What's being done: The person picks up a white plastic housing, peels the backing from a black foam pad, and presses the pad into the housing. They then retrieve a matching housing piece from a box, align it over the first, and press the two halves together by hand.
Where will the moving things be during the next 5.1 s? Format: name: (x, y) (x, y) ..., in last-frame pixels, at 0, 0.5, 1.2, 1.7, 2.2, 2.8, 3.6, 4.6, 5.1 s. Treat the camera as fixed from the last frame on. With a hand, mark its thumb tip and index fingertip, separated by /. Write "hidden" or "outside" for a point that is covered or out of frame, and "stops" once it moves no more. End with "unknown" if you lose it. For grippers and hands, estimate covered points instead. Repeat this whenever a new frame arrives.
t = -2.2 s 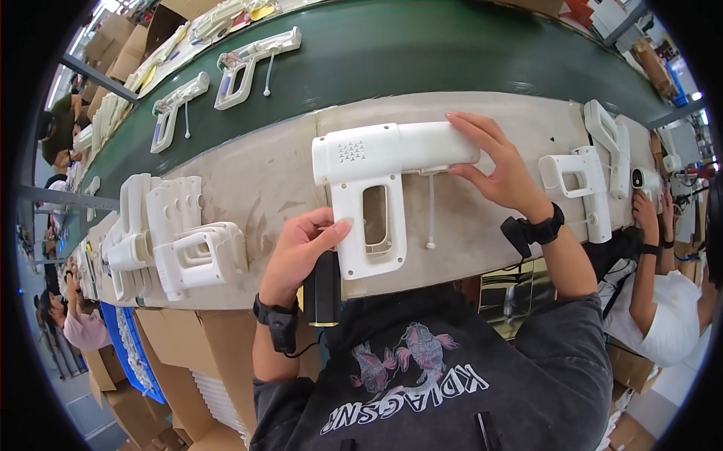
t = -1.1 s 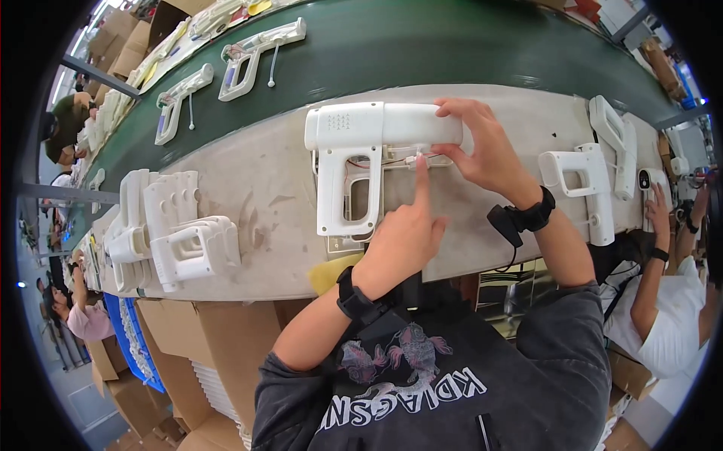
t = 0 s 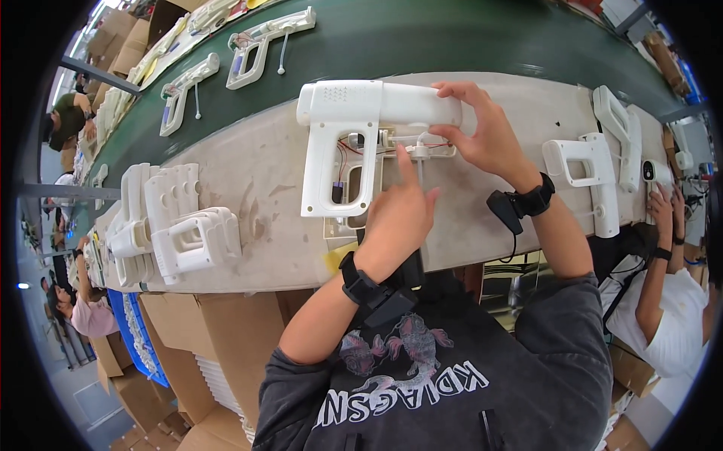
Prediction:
white plastic housing cover half: (359, 120) (359, 120) (355, 129) (357, 116) (356, 109) (353, 112) (376, 149) (376, 158) (379, 156)
black foam pads on yellow backing sheet: (390, 265) (381, 263) (383, 265) (384, 262) (422, 237) (427, 229) (383, 258) (402, 274) (396, 274)
left hand: (432, 194)/(393, 148) (431, 194)/(400, 144) (441, 195)/(411, 149) (436, 199)/(419, 147) (431, 151)/(419, 146) (416, 156)/(418, 148) (435, 217)/(424, 157) (440, 234)/(427, 172) (450, 224)/(423, 171)
right hand: (438, 129)/(445, 94) (436, 131)/(445, 101) (430, 138)/(437, 109) (431, 131)/(443, 104) (430, 130)/(445, 103) (428, 132)/(442, 102) (454, 148)/(456, 113) (452, 153)/(451, 117) (455, 152)/(452, 118)

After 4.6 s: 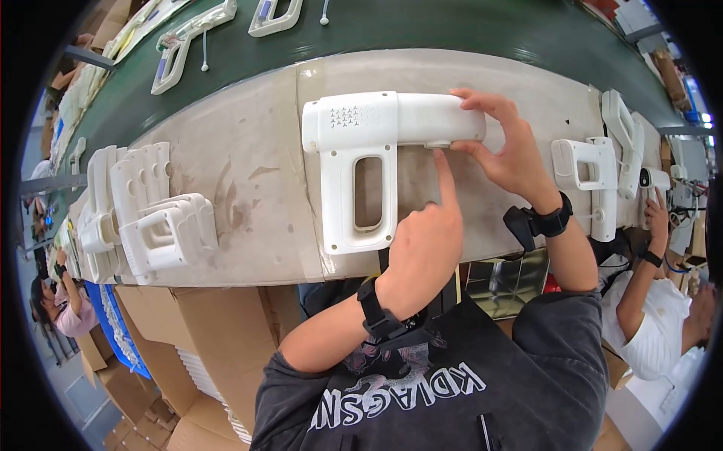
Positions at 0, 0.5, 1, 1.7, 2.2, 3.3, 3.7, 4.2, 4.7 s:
white plastic housing cover half: (375, 140) (378, 138) (370, 120) (368, 100) (375, 143) (370, 136) (371, 134) (369, 130) (362, 111)
black foam pads on yellow backing sheet: (398, 271) (390, 269) (407, 274) (426, 272) (446, 270) (442, 277) (442, 277) (432, 272) (455, 249)
left hand: (440, 228)/(431, 159) (451, 216)/(425, 157) (464, 205)/(435, 146) (452, 197)/(418, 138) (458, 199)/(420, 146) (458, 204)/(415, 152) (467, 204)/(427, 146) (461, 205)/(425, 143) (459, 165)/(424, 134)
right hand: (461, 141)/(467, 102) (463, 140)/(467, 103) (459, 130)/(467, 95) (464, 117)/(477, 81) (461, 138)/(464, 93) (460, 131)/(463, 92) (459, 129)/(461, 90) (457, 128)/(462, 91) (459, 114)/(466, 75)

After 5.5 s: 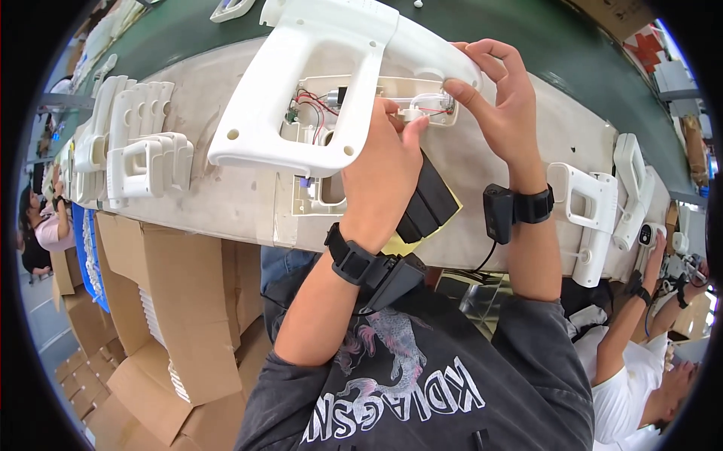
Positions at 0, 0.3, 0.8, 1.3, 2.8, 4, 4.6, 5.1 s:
white plastic housing cover half: (345, 43) (340, 62) (344, 110) (344, 117) (346, 104) (343, 83) (347, 70) (346, 108)
black foam pads on yellow backing sheet: (424, 205) (421, 212) (417, 248) (417, 251) (390, 249) (443, 204) stops
left hand: (421, 125)/(395, 116) (418, 131)/(393, 112) (436, 173)/(388, 124) (438, 171)/(389, 127) (446, 187)/(433, 137) (413, 133)/(412, 103) (406, 144)/(409, 109) (442, 177)/(419, 119)
right hand: (447, 85)/(468, 47) (441, 92)/(464, 52) (438, 113)/(449, 70) (435, 117)/(445, 73) (437, 112)/(451, 70) (439, 100)/(457, 61) (442, 95)/(465, 57) (438, 111)/(449, 67)

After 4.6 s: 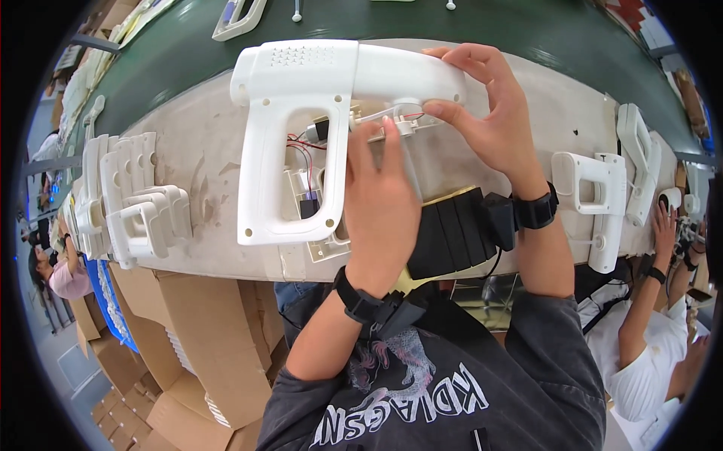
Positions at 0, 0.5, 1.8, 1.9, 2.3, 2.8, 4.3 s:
white plastic housing cover half: (322, 97) (331, 134) (339, 148) (336, 150) (337, 147) (320, 184) (322, 179)
white housing half with motor and wiring: (322, 152) (332, 165) (335, 180) (335, 180) (339, 179) (322, 210) (328, 213)
black foam pads on yellow backing sheet: (448, 233) (448, 233) (448, 233) (448, 233) (443, 251) (425, 278) (420, 292)
left hand: (400, 161)/(397, 124) (442, 190)/(409, 135) (460, 210)/(408, 151) (442, 236)/(411, 172) (323, 176)/(305, 117) (298, 206)/(319, 142) (299, 203)/(310, 139)
right hand: (429, 105)/(448, 59) (428, 121)/(432, 72) (423, 119)/(394, 71) (421, 121)/(397, 68) (412, 138)/(398, 78) (398, 201)/(400, 139) (401, 219)/(375, 189)

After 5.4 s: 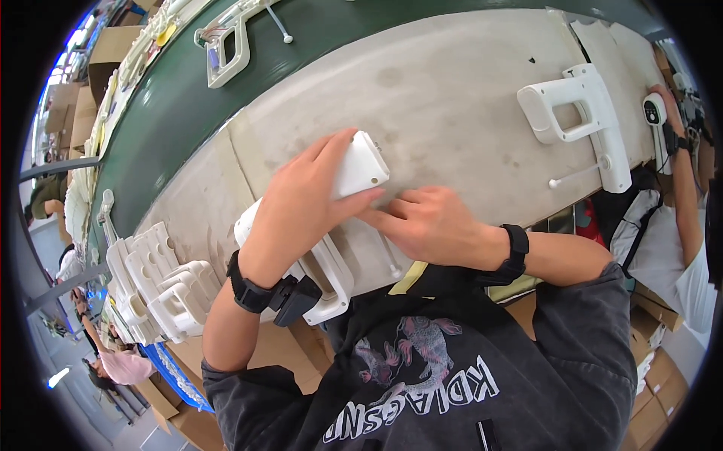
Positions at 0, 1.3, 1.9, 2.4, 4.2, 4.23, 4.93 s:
white plastic housing cover half: (322, 203) (309, 216) (289, 247) (294, 258) (342, 329) (344, 329) (295, 193)
white housing half with motor and wiring: (333, 248) (332, 249) (305, 248) (310, 257) (346, 310) (347, 310) (304, 202)
black foam pads on yellow backing sheet: (435, 280) (446, 268) (440, 277) (440, 277) hidden hidden hidden
left hand: (374, 192)/(351, 133) (379, 191)/(357, 142) (379, 178)/(345, 153) (373, 197)/(353, 166) (386, 331)/(373, 289) (389, 332)/(376, 290) (286, 302)/(274, 265)
right hand: (397, 224)/(364, 210) (372, 144)/(361, 132) (374, 126)/(365, 114) (367, 139)/(359, 128) (353, 334)/(328, 299) (352, 334)/(329, 300) (408, 21)/(413, 68)

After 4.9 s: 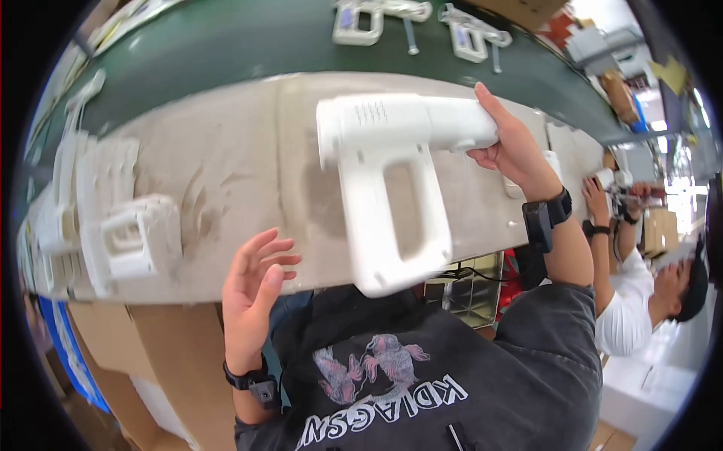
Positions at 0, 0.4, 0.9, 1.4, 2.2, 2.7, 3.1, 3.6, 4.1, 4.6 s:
white plastic housing cover half: (395, 147) (557, 95) (574, 150) (578, 150) (578, 150) (578, 150) hidden hidden hidden hidden
white housing half with motor and wiring: (395, 158) (553, 101) (570, 154) (574, 154) (574, 154) (574, 154) hidden hidden hidden hidden
white housing half with purple battery and tube: (371, 16) (371, 16) (371, 16) (393, 8) (270, 61) (235, 144) (297, 147) stops
white housing half with purple battery and tube: (472, 32) (472, 32) (472, 32) (484, 37) (460, 23) (410, 122) (397, 127) stops
left hand: (282, 270)/(274, 229) (275, 209)/(280, 194) (277, 213)/(281, 201) (398, 40)/(335, 10) (277, 116)/(220, 105) (248, 205)/(186, 194) (307, 223)/(291, 181) (436, 264)/(467, 229) (431, 263)/(465, 238) (456, 256)/(480, 246)
right hand: (479, 86)/(460, 114) (588, 138)/(568, 135) (576, 176)/(570, 183) (467, 51)/(489, 52) (457, 57)/(488, 50) (397, 184)/(445, 160) (388, 324)/(387, 314) (397, 266)/(389, 263) (539, 195)/(533, 186) (413, 203)/(409, 199)

